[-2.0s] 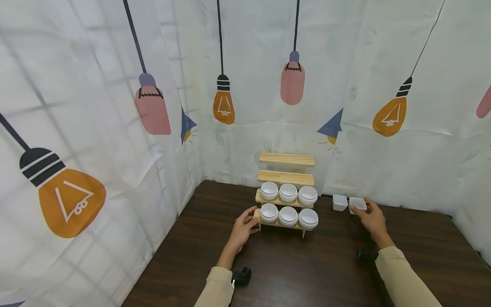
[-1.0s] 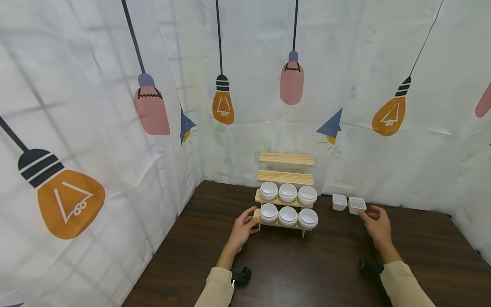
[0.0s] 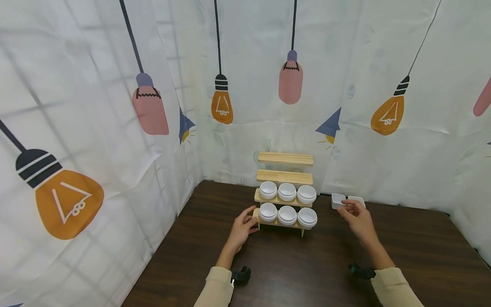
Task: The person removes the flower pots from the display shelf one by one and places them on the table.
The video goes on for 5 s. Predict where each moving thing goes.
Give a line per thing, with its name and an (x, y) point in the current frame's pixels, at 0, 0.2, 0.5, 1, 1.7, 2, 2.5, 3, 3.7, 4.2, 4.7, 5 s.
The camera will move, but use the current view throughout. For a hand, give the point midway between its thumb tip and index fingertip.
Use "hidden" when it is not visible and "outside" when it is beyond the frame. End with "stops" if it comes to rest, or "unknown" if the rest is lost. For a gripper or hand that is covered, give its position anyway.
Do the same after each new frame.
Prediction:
right hand: (335, 206) (329, 203) (321, 200) (311, 195) (302, 193) stops

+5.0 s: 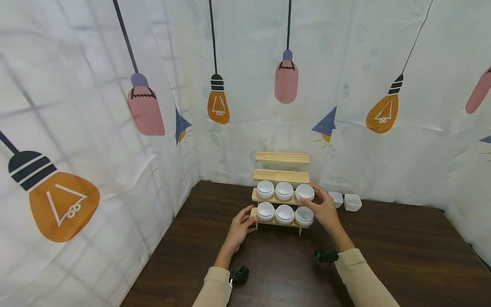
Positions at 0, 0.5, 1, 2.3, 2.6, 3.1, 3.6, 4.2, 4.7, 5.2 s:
round white flower pot: (305, 194) (309, 193) (313, 195) (326, 202) (331, 204) (333, 204) (334, 207) (334, 209) (336, 212) (336, 213)
right hand: (299, 193) (304, 194) (307, 195) (321, 202) (327, 204) (329, 204) (331, 205) (330, 208) (331, 211) (332, 213)

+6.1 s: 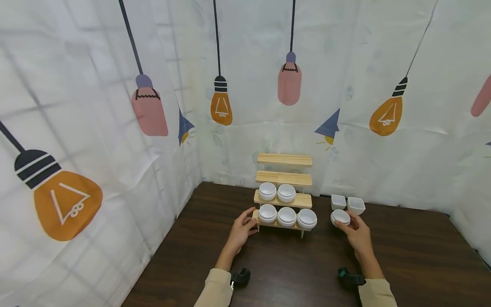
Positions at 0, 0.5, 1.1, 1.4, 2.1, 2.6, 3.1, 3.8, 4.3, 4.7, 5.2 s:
right hand: (336, 219) (336, 218) (336, 216) (336, 216) (336, 216) (336, 216) (338, 216) (336, 208) (311, 199) (296, 192) (286, 191)

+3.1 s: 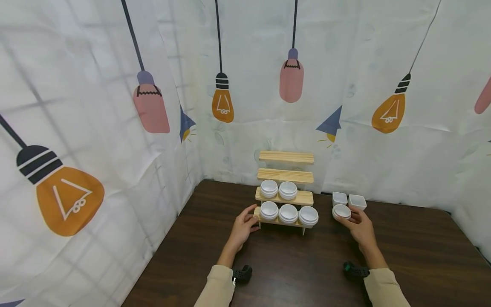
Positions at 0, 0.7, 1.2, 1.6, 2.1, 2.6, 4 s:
right hand: (339, 213) (337, 205) (312, 197) (298, 190) (287, 189) (284, 189) (282, 190)

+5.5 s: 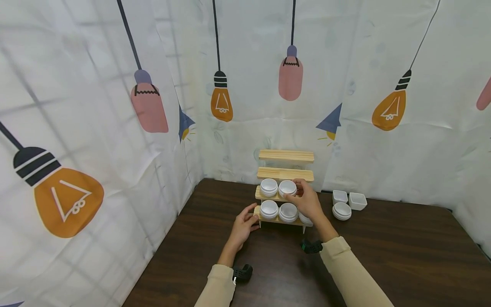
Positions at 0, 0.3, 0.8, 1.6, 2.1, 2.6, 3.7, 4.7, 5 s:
round white flower pot: (287, 188) (287, 188) (290, 188) (300, 190) (307, 193) (314, 195) (320, 198) (336, 195) (341, 195)
right hand: (282, 189) (282, 190) (284, 189) (294, 190) (301, 194) (309, 196) (316, 200) (333, 196) (338, 196)

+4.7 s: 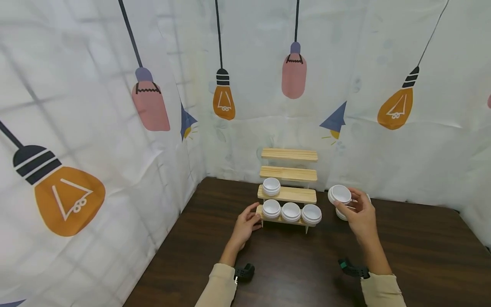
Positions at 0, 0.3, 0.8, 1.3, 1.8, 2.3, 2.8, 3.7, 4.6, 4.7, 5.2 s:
round white flower pot: (340, 195) (345, 195) (350, 195) (349, 197) (354, 201) (358, 202) (362, 206) (364, 210) (367, 212) stops
right hand: (337, 196) (342, 196) (347, 196) (347, 198) (351, 201) (356, 204) (360, 207) (362, 210) (365, 214) stops

